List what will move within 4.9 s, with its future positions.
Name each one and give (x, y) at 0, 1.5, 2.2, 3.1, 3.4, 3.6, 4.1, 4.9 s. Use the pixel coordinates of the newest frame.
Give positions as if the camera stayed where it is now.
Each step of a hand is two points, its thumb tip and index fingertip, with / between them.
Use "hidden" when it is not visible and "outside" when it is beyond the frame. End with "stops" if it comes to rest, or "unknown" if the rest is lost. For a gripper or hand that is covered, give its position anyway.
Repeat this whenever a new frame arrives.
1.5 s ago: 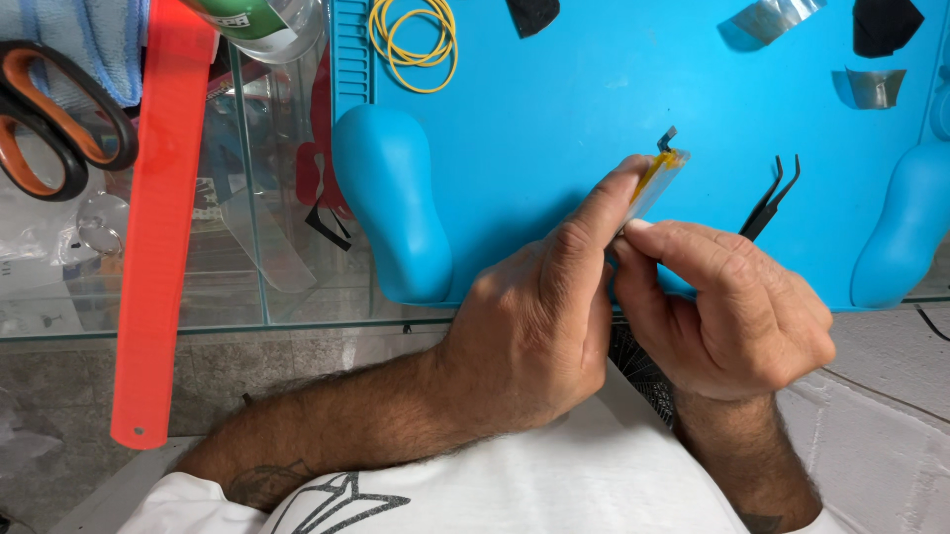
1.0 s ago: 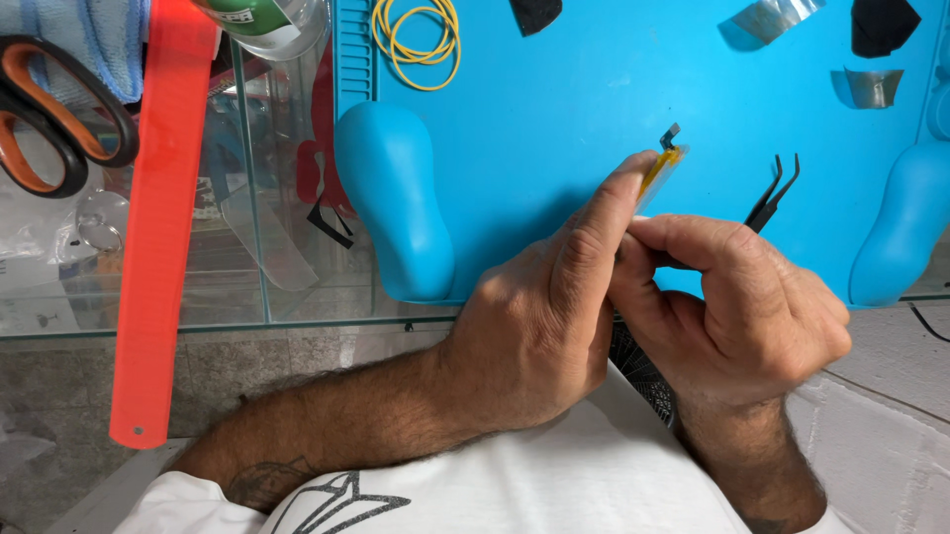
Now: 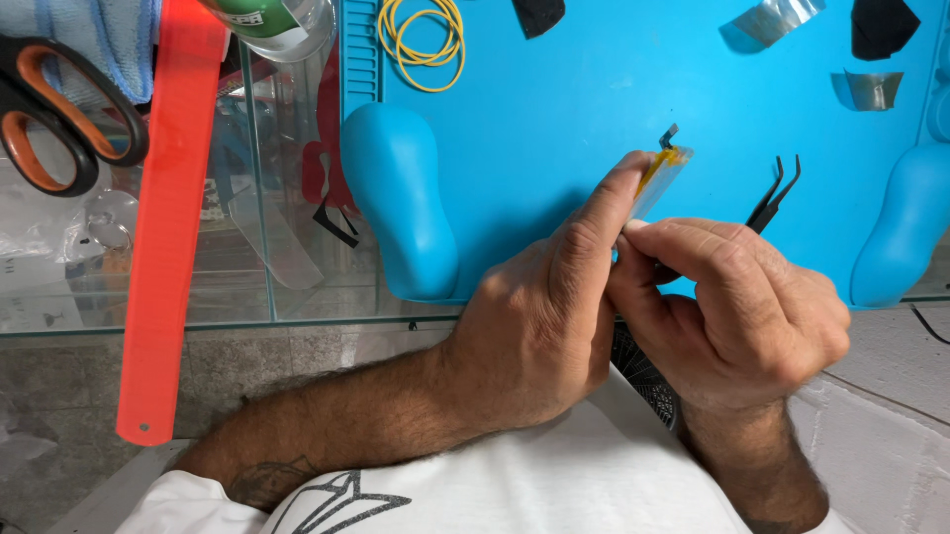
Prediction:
silver phone battery with yellow tape: (652, 187) (655, 191) (655, 188) (671, 206) (657, 211) (655, 209) (658, 197) (644, 192)
left hand: (615, 272)/(635, 187) (596, 265)/(633, 184) (605, 274)/(633, 188) (622, 279)/(653, 202) (609, 278)/(638, 194) (610, 284)/(634, 180) (606, 280)/(633, 184) (606, 309)/(622, 188)
right hand: (644, 220)/(642, 241) (656, 233)/(654, 248) (682, 217)/(646, 254) (675, 249)/(666, 259) (704, 288)/(697, 277) (726, 280)/(691, 299) (632, 231)/(648, 241) (649, 251)/(665, 246)

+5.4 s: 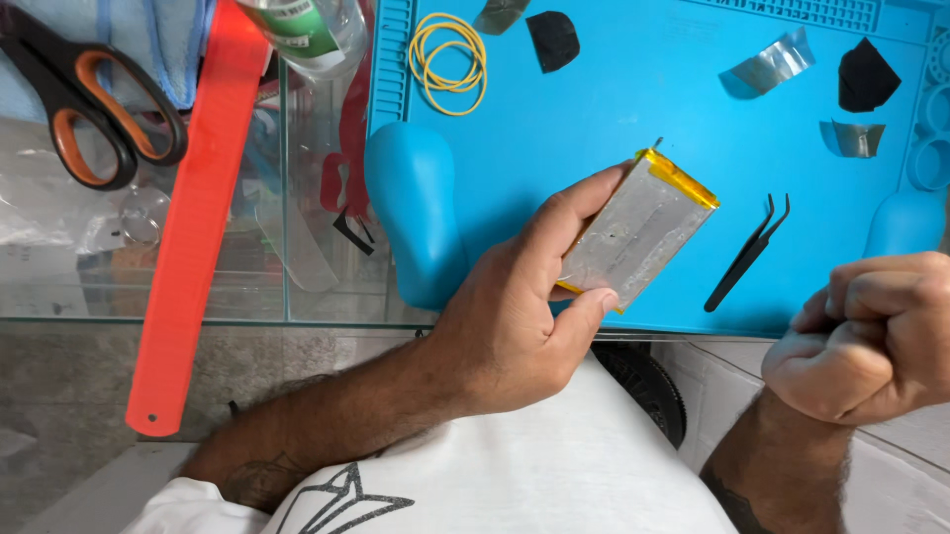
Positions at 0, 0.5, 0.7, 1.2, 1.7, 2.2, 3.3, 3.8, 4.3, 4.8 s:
silver phone battery with yellow tape: (638, 230) (609, 217) (606, 213) (594, 209) (586, 205) (602, 208) (583, 211) (593, 200) (596, 202) (606, 213)
left hand: (605, 308)/(625, 180) (598, 288)/(586, 168) (600, 285)/(578, 168) (599, 278)/(559, 164) (596, 274)/(542, 160) (618, 281)/(557, 154) (585, 282)/(538, 167) (591, 274)/(542, 156) (601, 280)/(542, 154) (607, 288)/(565, 161)
right hand: (853, 329)/(835, 329) (875, 306)/(828, 303) (830, 311)/(809, 320) (777, 275)/(788, 283) (794, 273)/(787, 255) (751, 299)/(825, 328) (618, 263)/(614, 274) (658, 247)/(663, 246) (658, 252)/(643, 247) (649, 249)/(634, 267)

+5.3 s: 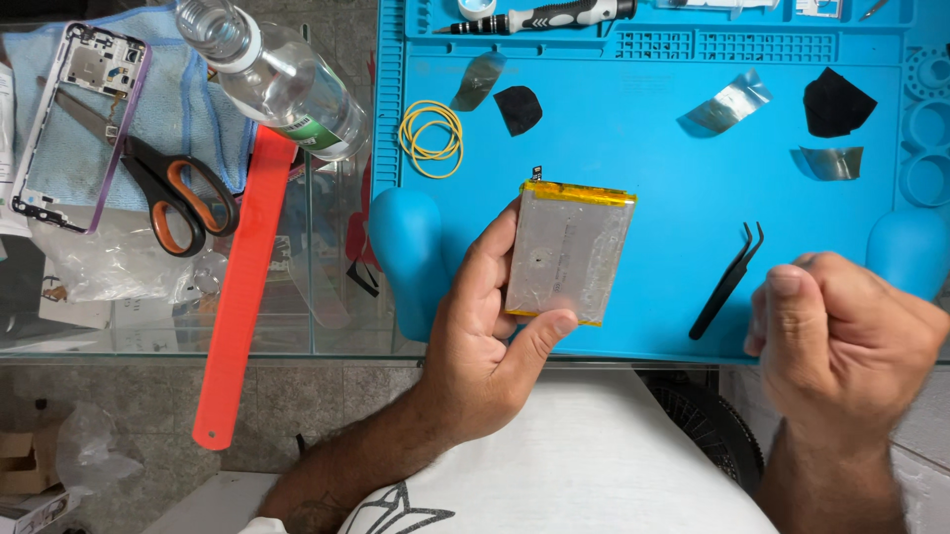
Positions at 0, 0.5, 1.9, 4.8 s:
silver phone battery with yellow tape: (570, 254) (582, 261) (588, 249) (530, 302)
left hand: (573, 324)/(528, 213) (602, 351)/(543, 218) (550, 321)/(587, 245) outside/(485, 481)
right hand: (783, 269)/(773, 345) (739, 268)/(696, 272) (615, 288)/(621, 277) outside/(364, 520)

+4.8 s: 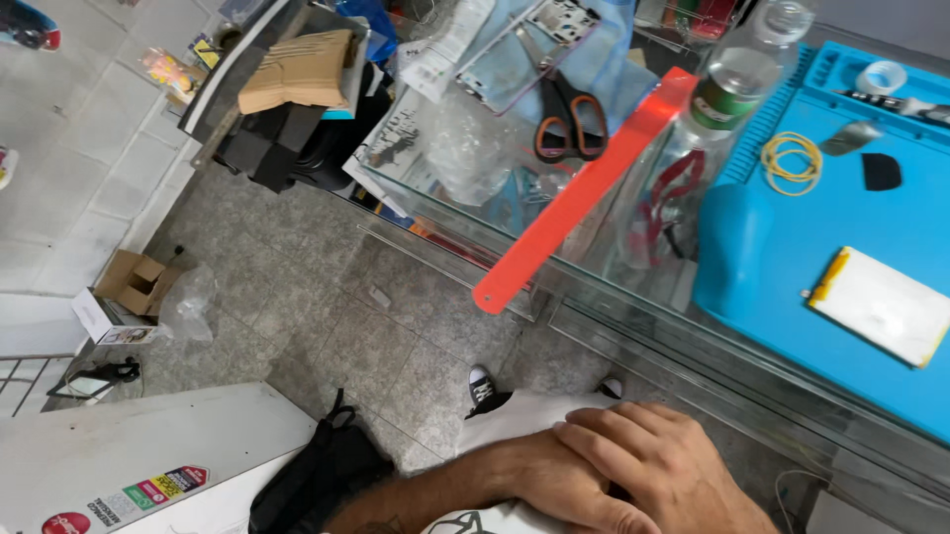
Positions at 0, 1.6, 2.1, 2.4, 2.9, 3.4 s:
left hand: outside/(641, 482) (228, 503)/outside outside outside outside outside
right hand: (594, 489)/(559, 439) (378, 434)/(386, 435) unknown

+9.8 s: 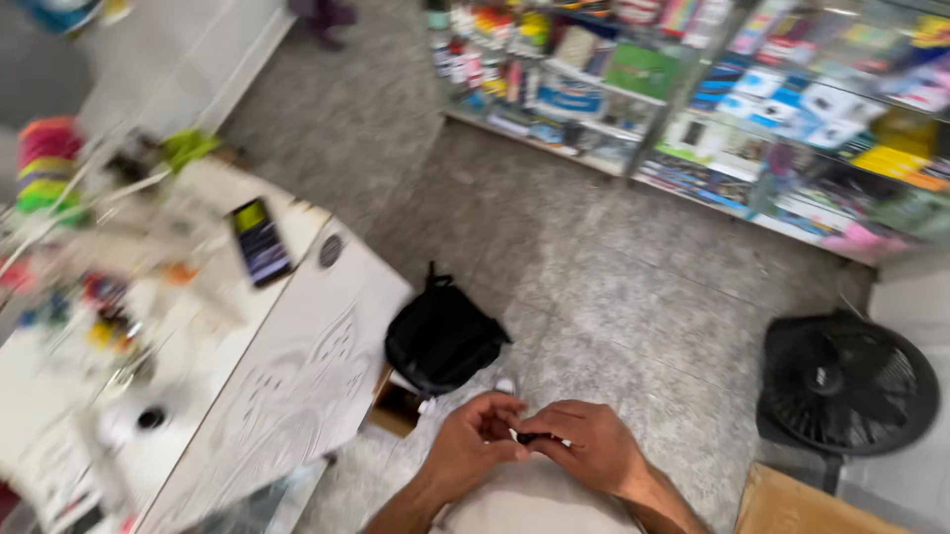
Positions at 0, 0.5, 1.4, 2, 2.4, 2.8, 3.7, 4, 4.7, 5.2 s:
small black rounded magnet: (528, 438) (728, 310) outside outside outside outside outside outside outside outside
left hand: (527, 458)/(522, 414) (614, 235)/(601, 249) (780, 41)/(802, 45) outside outside outside outside outside outside outside
right hand: (528, 452)/(518, 438) (728, 327)/(728, 310) outside outside outside outside outside outside outside outside

